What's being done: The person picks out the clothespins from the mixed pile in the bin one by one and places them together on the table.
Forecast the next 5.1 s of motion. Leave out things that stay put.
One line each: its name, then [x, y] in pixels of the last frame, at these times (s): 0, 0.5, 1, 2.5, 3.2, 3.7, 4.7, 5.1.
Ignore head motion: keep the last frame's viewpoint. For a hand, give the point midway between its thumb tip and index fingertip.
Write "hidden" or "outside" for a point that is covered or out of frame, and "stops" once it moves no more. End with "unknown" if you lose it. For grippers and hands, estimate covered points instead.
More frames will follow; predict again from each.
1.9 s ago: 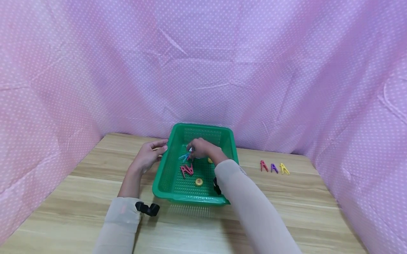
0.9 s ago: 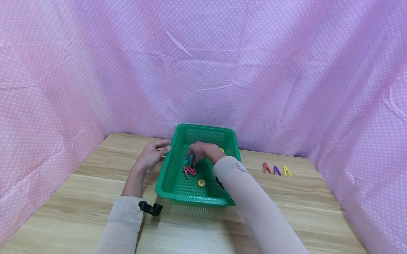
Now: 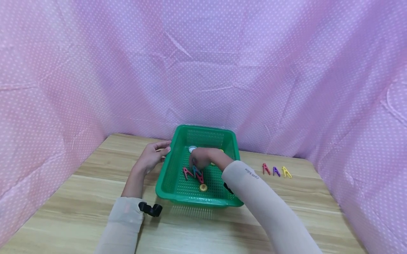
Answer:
red clothespin: [195, 163] [196, 163] [197, 161] [195, 157] [196, 146] [209, 140] [253, 145] [255, 151]
right hand: [191, 169] [193, 166] [193, 169] [192, 160] [194, 148] [208, 144] [251, 148] [252, 154]

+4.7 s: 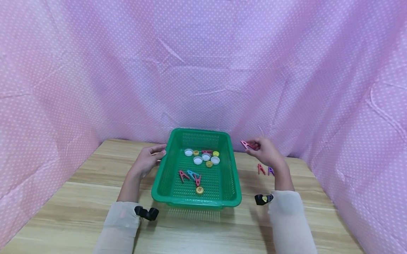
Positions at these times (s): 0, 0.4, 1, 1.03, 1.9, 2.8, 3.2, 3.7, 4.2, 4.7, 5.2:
red clothespin: [246, 145] [249, 152] [250, 157] [250, 157] [252, 165] stops
right hand: [245, 148] [246, 155] [248, 159] [248, 159] [249, 168] [249, 170] [249, 170] [255, 164] [253, 155] [232, 149] [211, 164]

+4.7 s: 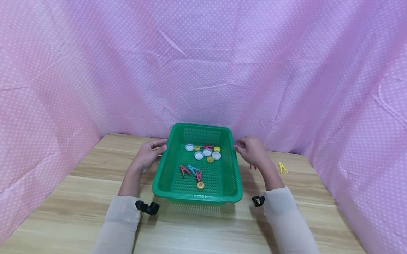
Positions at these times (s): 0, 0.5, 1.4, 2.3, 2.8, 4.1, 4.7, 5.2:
red clothespin: [198, 175] [198, 175] [199, 176] [200, 180] [202, 180] [213, 157] [240, 153] [264, 156]
right hand: [234, 146] [212, 160] [199, 178] [201, 182] [200, 184] [213, 159] [239, 157] [263, 160]

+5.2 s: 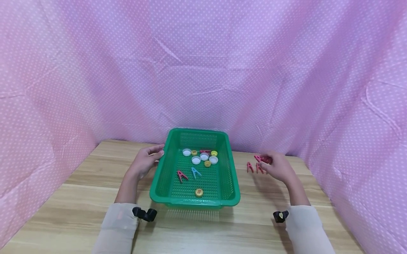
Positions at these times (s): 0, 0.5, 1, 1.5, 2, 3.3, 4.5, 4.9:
red clothespin: [260, 159] [275, 162] [284, 168] [286, 176] [284, 180] stops
right hand: [259, 162] [274, 165] [282, 171] [284, 182] [283, 185] [285, 183] [257, 159] [224, 159]

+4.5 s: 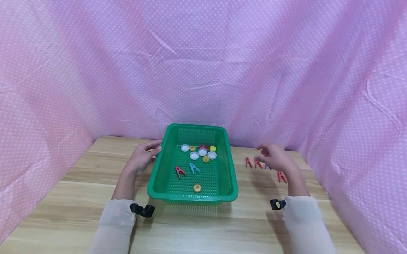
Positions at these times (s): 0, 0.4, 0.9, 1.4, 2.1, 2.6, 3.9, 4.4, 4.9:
light blue clothespin: [194, 168] [194, 168] [194, 168] [194, 168] [198, 172] [200, 173] [199, 162] [207, 152] [223, 145]
right hand: [255, 154] [222, 155] [199, 166] [192, 170] [192, 179] [196, 180] [195, 165] [204, 155] [220, 147]

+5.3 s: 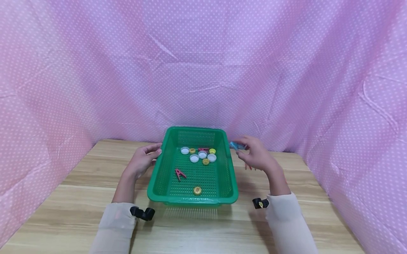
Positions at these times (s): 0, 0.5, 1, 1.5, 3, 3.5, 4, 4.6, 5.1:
light blue clothespin: [236, 146] [252, 147] [259, 148] [270, 156] [269, 177] [269, 177] [270, 176] [270, 178] hidden
right hand: [233, 148] [250, 149] [258, 150] [269, 158] [271, 179] [268, 180] [269, 178] [256, 159] [233, 152]

